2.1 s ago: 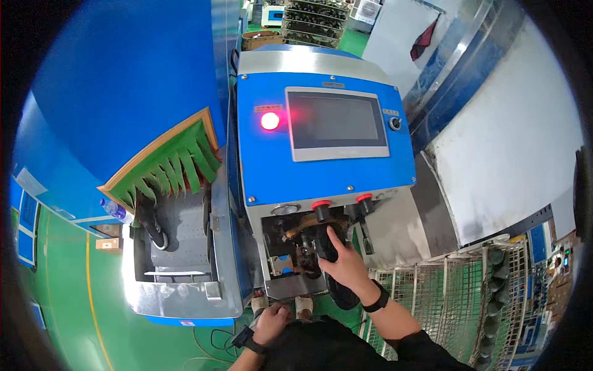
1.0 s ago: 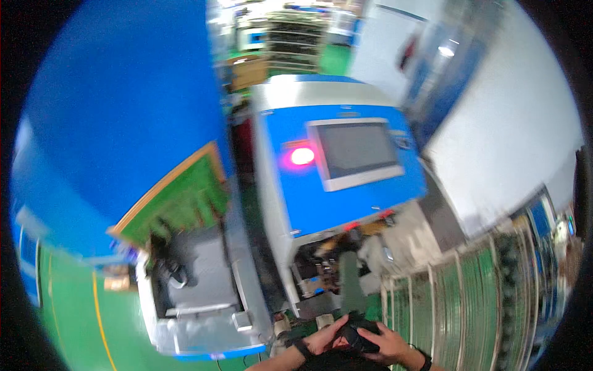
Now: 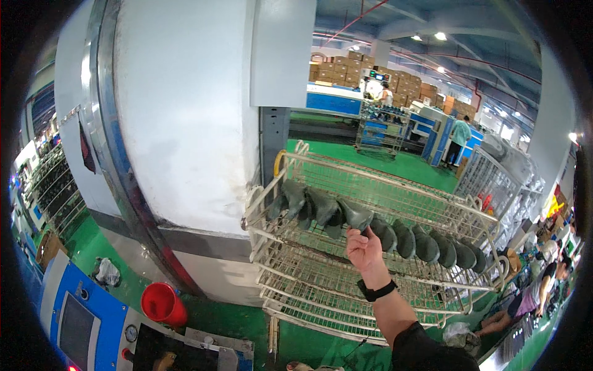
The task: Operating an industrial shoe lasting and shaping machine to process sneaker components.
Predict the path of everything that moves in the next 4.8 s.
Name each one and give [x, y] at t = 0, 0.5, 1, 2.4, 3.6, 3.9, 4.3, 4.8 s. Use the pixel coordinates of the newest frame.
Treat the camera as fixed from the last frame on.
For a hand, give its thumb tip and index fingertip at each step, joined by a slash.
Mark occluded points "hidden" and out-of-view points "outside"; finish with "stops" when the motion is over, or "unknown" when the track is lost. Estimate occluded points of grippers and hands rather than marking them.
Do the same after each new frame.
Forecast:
black and white sneaker: hidden hidden hidden [262, 370] [216, 359] outside outside outside
green shoe last: [356, 214] hidden hidden hidden hidden hidden hidden [343, 213]
green shoe last: hidden hidden hidden outside outside outside outside [355, 258]
right hand: [364, 226]/[350, 228] [223, 311]/[220, 312] outside outside outside/[166, 361] outside outside [376, 274]/[354, 269]

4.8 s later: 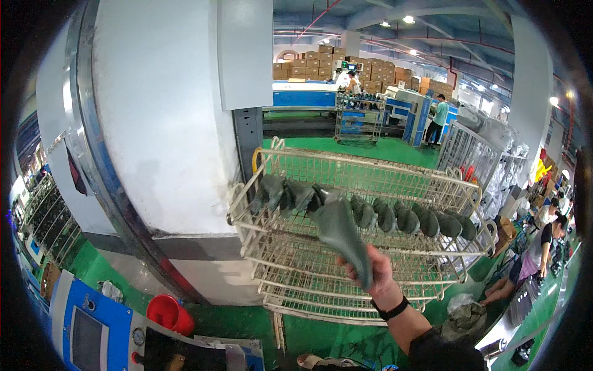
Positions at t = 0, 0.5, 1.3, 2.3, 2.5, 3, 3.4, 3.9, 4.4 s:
right hand: [364, 249]/[344, 247] [365, 220]/[368, 221] outside outside outside outside outside outside [230, 370]/[217, 365]

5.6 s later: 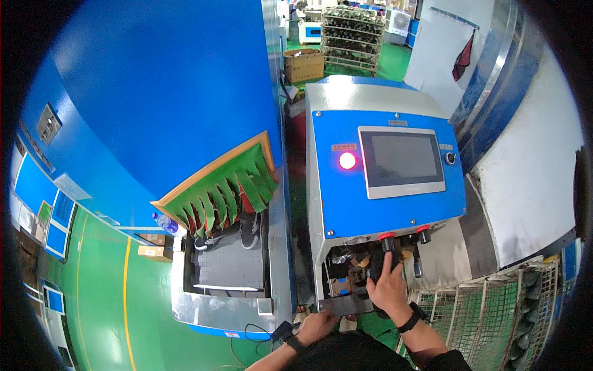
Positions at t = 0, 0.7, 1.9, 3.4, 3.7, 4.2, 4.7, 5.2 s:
black and white sneaker: [384, 269] [360, 344] hidden [202, 298] stops
black and white sneaker: [209, 238] [209, 238] hidden [219, 226] [227, 224] [344, 304] [409, 322] [392, 286]
green shoe last: hidden hidden hidden [226, 232] [230, 231] [307, 305] [369, 316] [372, 308]
left hand: [337, 317]/[332, 316] [358, 335]/[352, 340] [417, 361]/[409, 350] [212, 257]/[207, 242] [228, 243]/[217, 234] [329, 336]/[313, 305] [370, 350]/[368, 354] [351, 310]/[351, 316]
right hand: [372, 285]/[390, 257] [380, 310]/[385, 298] outside [342, 239]/[361, 213] [340, 244]/[358, 216] [347, 320]/[346, 278] [408, 317]/[399, 298] [384, 290]/[390, 260]

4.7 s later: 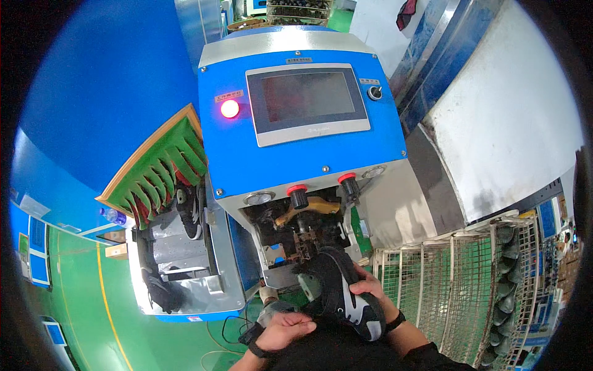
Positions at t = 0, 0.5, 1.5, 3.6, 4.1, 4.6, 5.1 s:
black and white sneaker: [162, 290] [162, 290] [162, 290] [190, 334] hidden hidden hidden
black and white sneaker: [347, 293] [322, 252] [310, 312] [180, 339] hidden hidden hidden
black and white sneaker: [190, 213] [190, 213] [190, 213] [190, 213] [190, 213] [190, 213] [188, 232]
green shoe last: [310, 286] [312, 277] [315, 258] hidden hidden hidden hidden
green shoe last: [183, 197] [183, 197] [183, 197] [183, 197] [183, 197] [183, 197] [173, 225]
left hand: [312, 325]/[313, 330] [290, 281]/[291, 288] [297, 292]/[310, 305] [211, 349]/[206, 350] outside [214, 271]/[199, 260] [195, 242]/[192, 236]
right hand: [353, 284]/[342, 263] [322, 256]/[323, 221] [322, 327]/[321, 308] [344, 241]/[342, 236] [289, 279]/[286, 267] [246, 194]/[253, 164] [249, 209]/[257, 186]

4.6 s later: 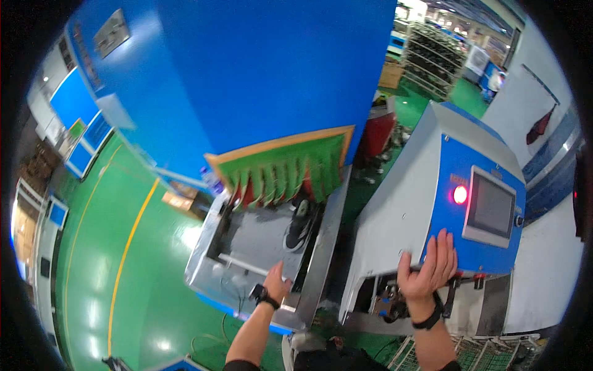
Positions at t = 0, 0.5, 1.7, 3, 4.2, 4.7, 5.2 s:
black and white sneaker: [298, 226] [292, 238] [425, 338] [379, 368] hidden [265, 275] [232, 281]
green shoe last: [302, 209] [288, 224] hidden [404, 321] hidden hidden hidden
left hand: [286, 280]/[277, 263] [294, 251]/[291, 242] [373, 347]/[362, 349] [381, 345]/[381, 361] [420, 315]/[418, 318] [237, 292]/[238, 287] [230, 242]/[225, 232]
right hand: [411, 255]/[434, 238] [406, 268]/[430, 258] [423, 335]/[442, 310] outside/[393, 361] unknown

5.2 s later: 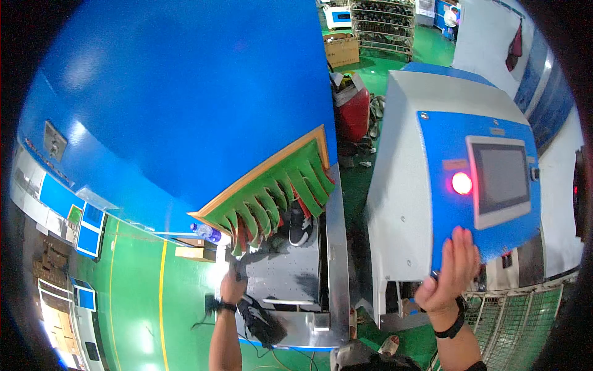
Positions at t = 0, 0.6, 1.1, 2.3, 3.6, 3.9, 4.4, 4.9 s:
black and white sneaker: [250, 257] [276, 248] [404, 333] [455, 338] [445, 290] [443, 287] [438, 286] [405, 360]
green shoe last: hidden hidden [369, 339] [433, 329] hidden hidden hidden [428, 308]
left hand: [240, 282]/[232, 275] [278, 269]/[281, 277] [386, 367]/[379, 339] [426, 367]/[424, 365] [399, 325]/[400, 329] [432, 313]/[423, 303] [453, 280]/[444, 276] [406, 340]/[402, 347]
right hand: [435, 278]/[450, 241] [431, 282]/[446, 251] [412, 336]/[404, 309] [465, 332]/[459, 308] [435, 297]/[455, 275] [429, 305]/[462, 286] [417, 310]/[443, 293] [424, 361]/[432, 339]

